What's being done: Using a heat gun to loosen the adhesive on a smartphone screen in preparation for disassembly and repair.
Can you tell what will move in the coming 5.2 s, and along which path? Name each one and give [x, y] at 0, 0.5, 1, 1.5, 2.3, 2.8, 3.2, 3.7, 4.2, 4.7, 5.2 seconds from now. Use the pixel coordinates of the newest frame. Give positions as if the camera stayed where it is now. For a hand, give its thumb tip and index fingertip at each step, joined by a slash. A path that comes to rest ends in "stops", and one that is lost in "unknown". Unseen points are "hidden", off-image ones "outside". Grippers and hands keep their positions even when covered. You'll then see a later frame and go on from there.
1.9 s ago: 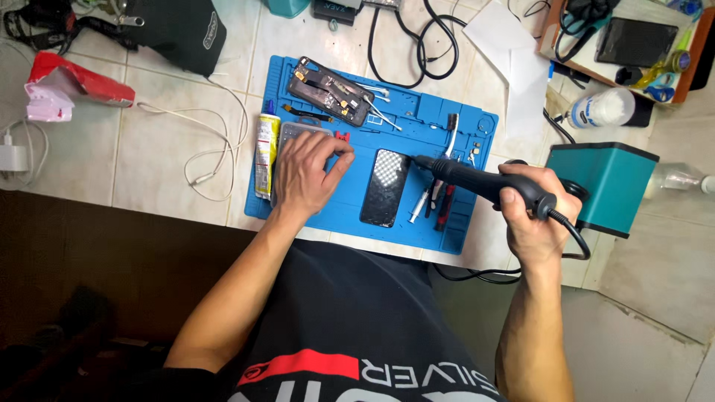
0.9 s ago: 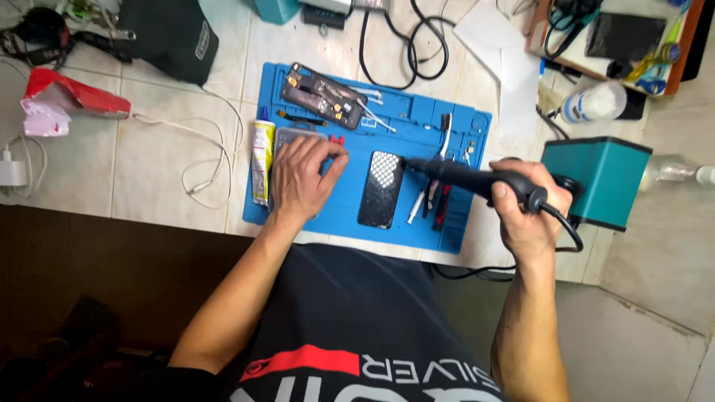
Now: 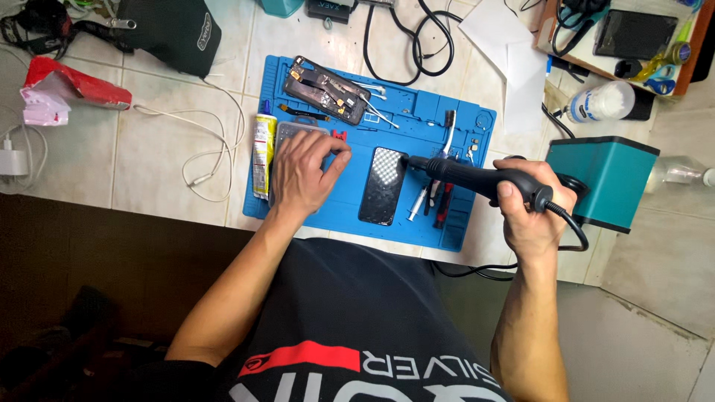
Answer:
black heat gun wand: [480, 180] [479, 179] [469, 179] [465, 177] [457, 175] [455, 172] [452, 175] [454, 178] stops
left hand: [351, 152]/[344, 150] [352, 153]/[344, 152] [351, 154]/[344, 151] [350, 152]/[344, 150] [336, 161]/[342, 151] [337, 163]/[342, 151] [340, 163]/[342, 150] stops
right hand: [496, 181]/[495, 164] [498, 182]/[495, 165] [488, 182]/[486, 164] [487, 176]/[488, 158] [479, 174]/[480, 154] [476, 173]/[477, 155] [472, 176]/[472, 157] [472, 178]/[471, 159] [472, 183]/[472, 162] [476, 179]/[476, 157] [470, 182]/[471, 158]

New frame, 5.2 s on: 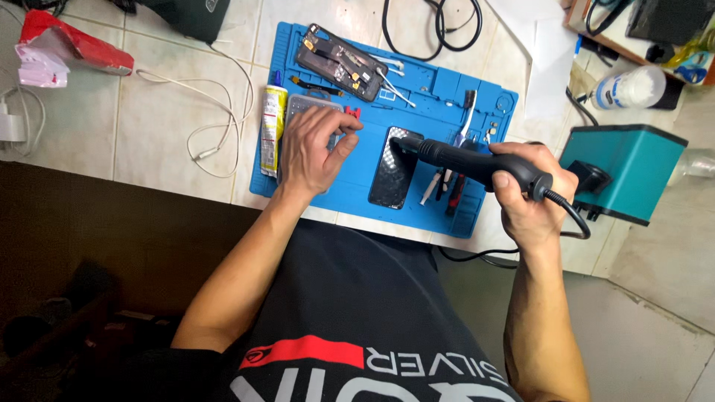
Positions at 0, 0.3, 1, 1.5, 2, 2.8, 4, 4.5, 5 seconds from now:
black heat gun wand: [475, 165] [464, 181] [461, 212] [465, 215] [460, 214] [455, 214] [459, 212] [459, 216] [452, 220]
right hand: [494, 166]/[495, 142] [481, 183]/[479, 159] [483, 209]/[474, 187] [486, 213]/[477, 191] [478, 212]/[471, 189] [471, 213]/[462, 188] [479, 217]/[471, 189] [479, 221]/[469, 194] [466, 231]/[460, 203]

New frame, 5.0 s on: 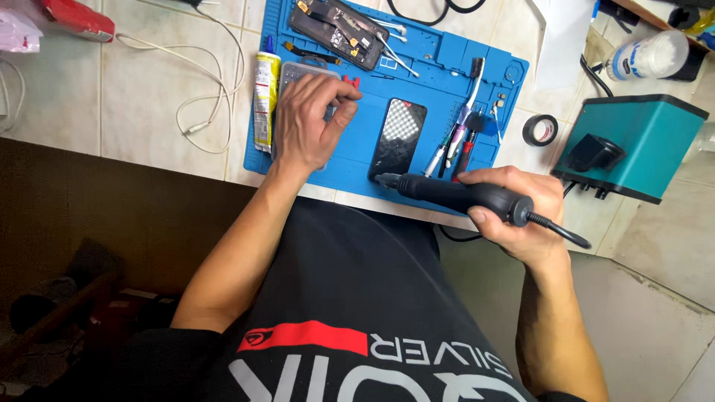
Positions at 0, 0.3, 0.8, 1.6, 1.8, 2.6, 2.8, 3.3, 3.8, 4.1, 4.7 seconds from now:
black heat gun wand: [455, 195] [456, 204] [450, 200] [453, 190] [461, 188] [462, 183] [462, 188] [463, 182] [469, 168] [470, 163] [469, 154]
right hand: [469, 207]/[463, 178] [463, 216]/[462, 192] [461, 216]/[459, 188] [465, 205]/[463, 176] [471, 202]/[470, 173] [473, 197]/[472, 169] [472, 204]/[469, 174] [473, 198]/[472, 168] [480, 181]/[485, 151] [487, 175]/[490, 144] [483, 165]/[487, 136]

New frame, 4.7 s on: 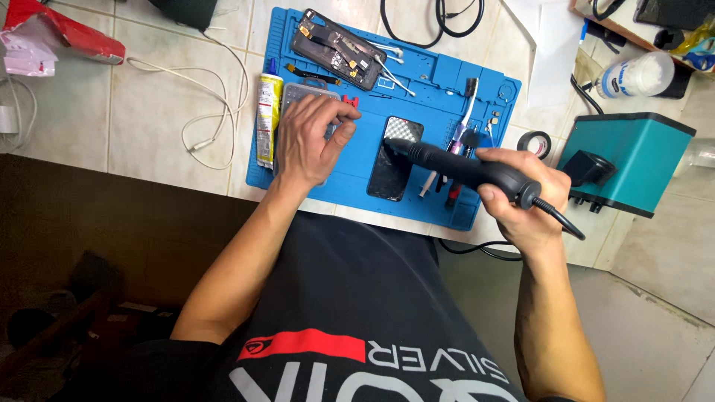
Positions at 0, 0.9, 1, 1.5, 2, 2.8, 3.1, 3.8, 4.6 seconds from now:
black heat gun wand: [465, 170] [472, 157] [473, 154] [475, 152] [480, 157] [487, 160] [492, 161] [497, 163] [503, 166]
right hand: [478, 181]/[481, 153] [491, 166]/[495, 139] [491, 166]/[497, 138] [493, 164]/[500, 137] [503, 167]/[505, 142] [513, 165]/[514, 138] [511, 172]/[514, 144] [522, 168]/[523, 145] [530, 172]/[533, 147]

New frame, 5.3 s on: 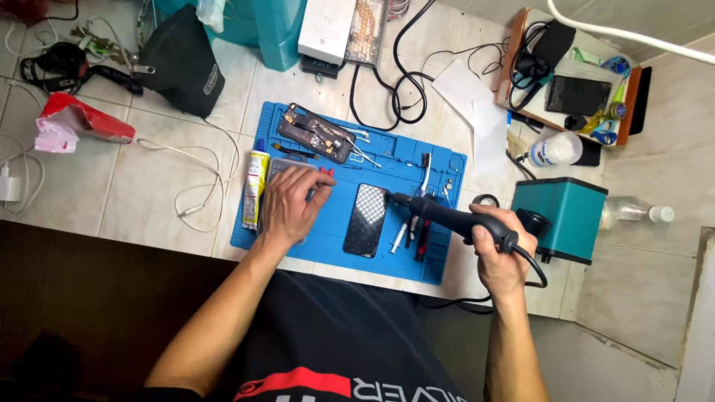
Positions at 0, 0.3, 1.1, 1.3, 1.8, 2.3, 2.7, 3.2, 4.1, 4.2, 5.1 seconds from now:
black heat gun wand: [455, 220] [457, 220] [455, 227] [455, 233] [459, 223] [460, 215] [454, 210] [452, 218] [452, 233] [452, 236] [444, 264]
right hand: [473, 222]/[473, 205] [475, 223]/[476, 207] [475, 232]/[473, 212] [477, 236]/[474, 216] [480, 227]/[480, 206] [475, 218]/[475, 199] [469, 212]/[469, 196] [466, 216]/[464, 199] [463, 236]/[463, 215] [462, 238]/[461, 217] [461, 265]/[455, 251]

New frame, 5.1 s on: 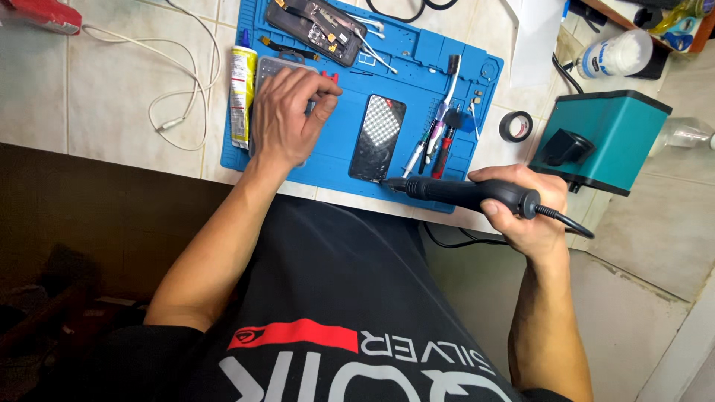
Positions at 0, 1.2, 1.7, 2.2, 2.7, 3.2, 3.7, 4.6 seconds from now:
black heat gun wand: [463, 194] [444, 191] [440, 191] [436, 189] [434, 189] [432, 190] [435, 183] [434, 182]
right hand: [484, 197]/[477, 179] [464, 197]/[458, 179] [456, 201]/[451, 175] [451, 199]/[448, 173] [454, 199]/[449, 177] [450, 199]/[445, 178] [452, 194]/[448, 171] [452, 191]/[449, 169]

